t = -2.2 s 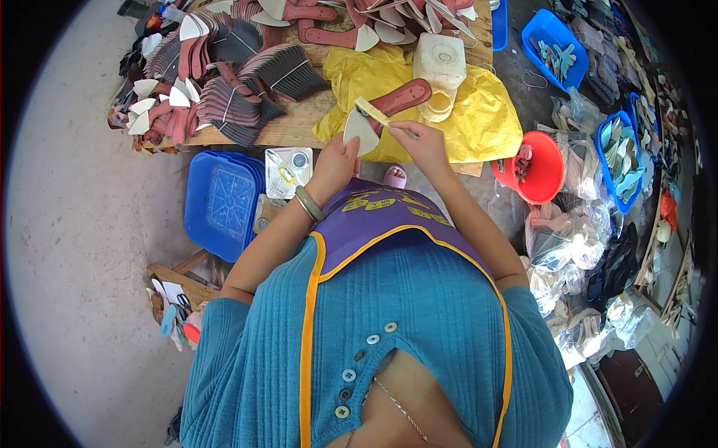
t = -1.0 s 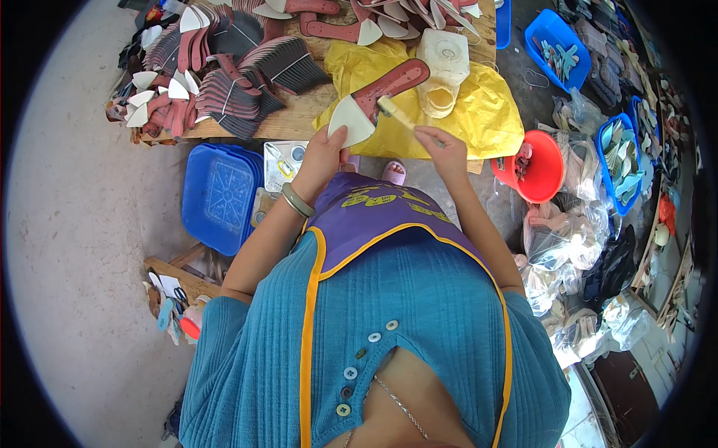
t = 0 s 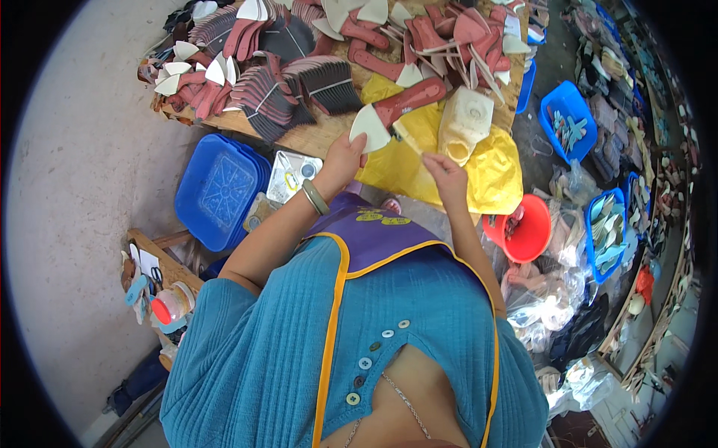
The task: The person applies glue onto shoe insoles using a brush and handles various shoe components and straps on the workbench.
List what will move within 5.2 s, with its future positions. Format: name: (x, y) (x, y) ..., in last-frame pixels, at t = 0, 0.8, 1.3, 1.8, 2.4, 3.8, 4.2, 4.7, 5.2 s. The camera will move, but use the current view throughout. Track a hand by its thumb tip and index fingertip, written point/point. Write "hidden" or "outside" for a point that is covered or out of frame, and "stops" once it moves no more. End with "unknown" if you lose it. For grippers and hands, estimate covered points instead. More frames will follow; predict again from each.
wooden-handled glue brush: (408, 139) (447, 152) (452, 214) (465, 190) (521, 186) (360, 97) (368, 97) (427, 128) (444, 147)
red insole with white toe: (395, 109) outside (483, 22) hidden hidden hidden hidden hidden hidden
bundle of red and black insoles: (264, 99) (264, 99) (264, 99) (264, 99) (267, 91) (274, 103) (266, 91) (266, 88) (271, 66)
bundle of red and black insoles: (325, 84) (325, 84) (325, 84) (325, 84) (325, 84) (310, 97) (296, 103) stops
pale elastic bands: (261, 110) (261, 110) (261, 110) (261, 110) (278, 92) (280, 110) (269, 100) (273, 100) (293, 104)
left hand: (364, 136)/(368, 147) (394, 12)/(391, 23) (468, 6)/(469, 18) outside (272, 92)/(262, 74) (258, 108)/(252, 110) (264, 101)/(245, 93) (277, 101)/(250, 96) (289, 77)/(249, 66)
right hand: (421, 166)/(420, 163) (453, 171)/(452, 170) (447, 235)/(449, 232) (461, 212)/(460, 209) (523, 191)/(512, 176) (351, 111)/(349, 114) (356, 113)/(355, 113) (412, 140)/(411, 137) (429, 162)/(428, 158)

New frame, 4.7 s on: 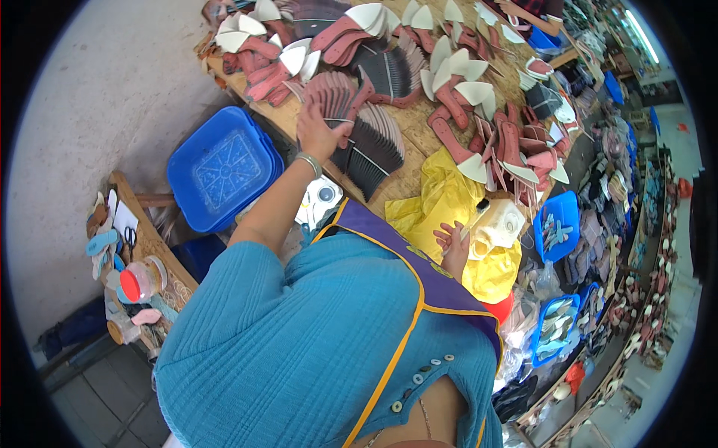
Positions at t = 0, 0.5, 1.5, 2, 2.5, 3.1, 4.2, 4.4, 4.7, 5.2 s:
wooden-handled glue brush: (472, 221) (480, 243) (504, 231) (457, 161) (505, 229) (509, 302) (532, 339) (524, 343) (535, 327) (537, 327)
bundle of red and black insoles: (335, 103) (352, 83) (425, 189) (428, 194) (426, 133) (419, 184) (414, 175) stops
pale elastic bands: (339, 121) (369, 139) (440, 188) (453, 193) (475, 254) (487, 308) (515, 341) (509, 343) (522, 332) (522, 331)
left hand: (349, 129)/(322, 107) (368, 108)/(335, 75) (425, 154)/(444, 164) (437, 160)/(453, 155) (440, 140)/(431, 118) (402, 177)/(427, 199) (508, 212)/(505, 208) (504, 203)/(501, 200) (501, 210)/(496, 204) (502, 216)/(499, 214)
right hand: (457, 227)/(454, 221) (464, 252)/(462, 245) (490, 238)/(488, 228) (439, 182)/(440, 178) (485, 238)/(481, 235) (504, 298)/(499, 294) (528, 335)/(526, 329) (520, 341)/(519, 336) (530, 325)/(528, 320) (530, 328)/(528, 322)

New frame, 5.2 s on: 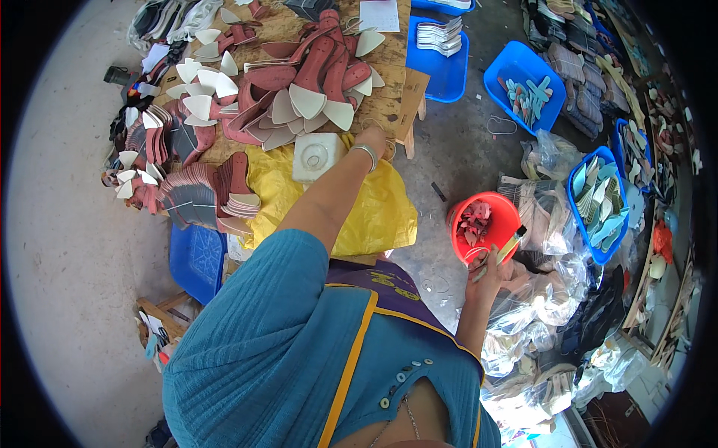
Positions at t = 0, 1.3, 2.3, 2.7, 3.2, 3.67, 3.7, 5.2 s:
wooden-handled glue brush: (509, 245) (379, 167) (368, 172) (410, 164) (429, 161) (418, 168) (415, 169) (377, 179)
pale elastic bands: (477, 264) (371, 214) (370, 234) (383, 222) (384, 218) (377, 228) (377, 228) (336, 229)
left hand: (378, 139)/(377, 139) (331, 214)/(336, 208) (361, 232)/(366, 235) (346, 222)/(350, 225) (324, 231)/(332, 236) (325, 238)/(334, 245) (326, 238)/(336, 246) (304, 238)/(298, 218)
right hand: (495, 252)/(491, 244) (380, 185)/(372, 184) (376, 202)/(358, 202) (420, 187)/(401, 182) (429, 175)/(414, 172) (410, 187)/(403, 181) (407, 189)/(401, 183) (364, 213)/(364, 200)

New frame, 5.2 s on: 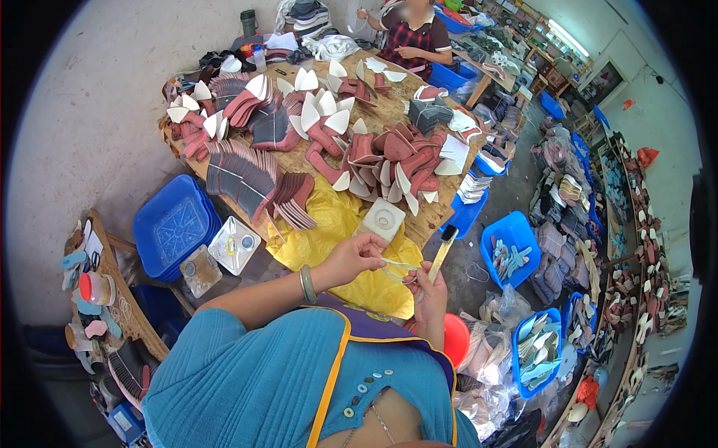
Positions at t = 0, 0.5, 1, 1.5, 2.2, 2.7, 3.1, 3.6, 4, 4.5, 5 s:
wooden-handled glue brush: (441, 253) (395, 219) (376, 183) (409, 214) (413, 268) (396, 242) (429, 197) (570, 89) (644, 263) hidden hidden
pale elastic bands: (401, 271) (352, 233) (348, 216) (372, 229) (384, 269) (367, 248) (390, 212) (529, 98) (600, 255) (590, 434) outside
left hand: (383, 264)/(383, 249) (329, 221)/(330, 209) (269, 157)/(274, 152) outside (381, 247)/(467, 266) (370, 170)/(453, 171) outside/(353, 6) outside unknown
right hand: (422, 271)/(422, 263) (375, 237)/(378, 230) (353, 203)/(358, 196) (381, 223)/(389, 217) (397, 264)/(402, 260) (377, 242)/(384, 238) (403, 205)/(409, 200) (562, 90)/(558, 74) unknown

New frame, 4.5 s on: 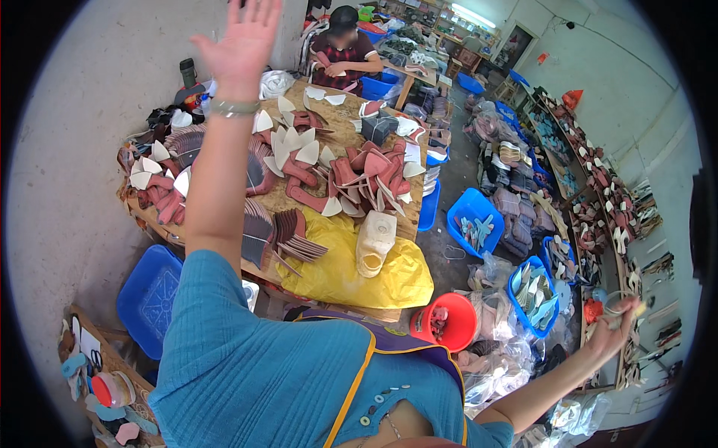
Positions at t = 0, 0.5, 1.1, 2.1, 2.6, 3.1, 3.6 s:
wooden-handled glue brush: (639, 309) (654, 319) (463, 184) (422, 139) (429, 101) (445, 186) (475, 238)
pale elastic bands: (615, 307) (620, 313) (440, 214) (415, 170) hidden hidden hidden
left hand: (186, 32)/outside (72, 194)/(78, 263) (246, 201)/(249, 202) (249, 224)/(245, 214) (240, 238)/(236, 229) (273, 238)/(268, 226) (291, 250)/(287, 237)
right hand: (633, 317)/(639, 301) (636, 319)/(639, 314) (450, 203)/(449, 200) (420, 157)/(419, 155) (423, 113)/(422, 113) (441, 196)/(438, 204) (475, 251)/(469, 249)

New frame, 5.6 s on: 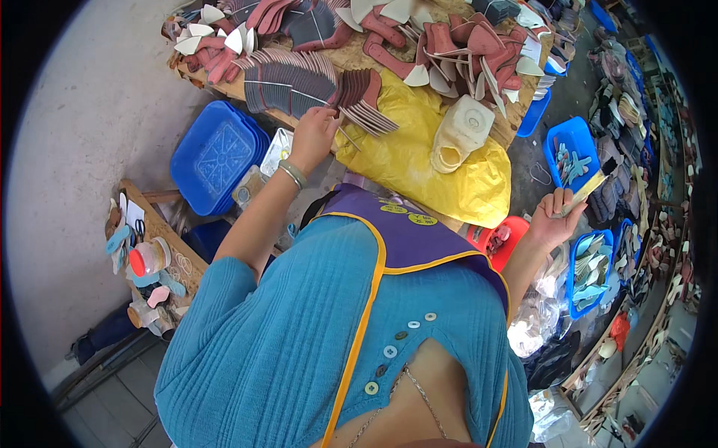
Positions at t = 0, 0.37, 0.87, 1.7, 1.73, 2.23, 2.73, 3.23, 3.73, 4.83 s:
wooden-handled glue brush: (587, 188) (594, 189) (595, 193) (588, 194) (588, 195) (586, 211) (588, 206) (589, 216) (581, 207) (573, 197)
bundle of red and black insoles: (362, 101) (362, 101) (362, 101) (362, 101) (362, 101) (358, 100) (361, 96) (361, 88) (363, 85) (359, 99)
single red and black insole: (341, 130) (337, 111) (337, 116) (331, 102) (332, 102) (338, 102) hidden hidden hidden (381, 143)
left hand: (338, 122)/(333, 115) (340, 122)/(335, 115) (354, 132)/(345, 115) (335, 121)/(343, 123) (337, 120)/(345, 122) (365, 113)/(346, 119) (389, 109)/(351, 127) (365, 105)/(353, 97) (348, 90)/(331, 84) (382, 158)/(381, 136)
right hand: (585, 206)/(571, 199) (588, 209)/(581, 198) (597, 216)/(585, 207) (588, 218)/(578, 213) (588, 218)/(578, 213) (586, 233)/(577, 225) (588, 229)/(579, 223) (586, 236)/(579, 226) (581, 229)/(571, 223) (575, 218)/(561, 214)

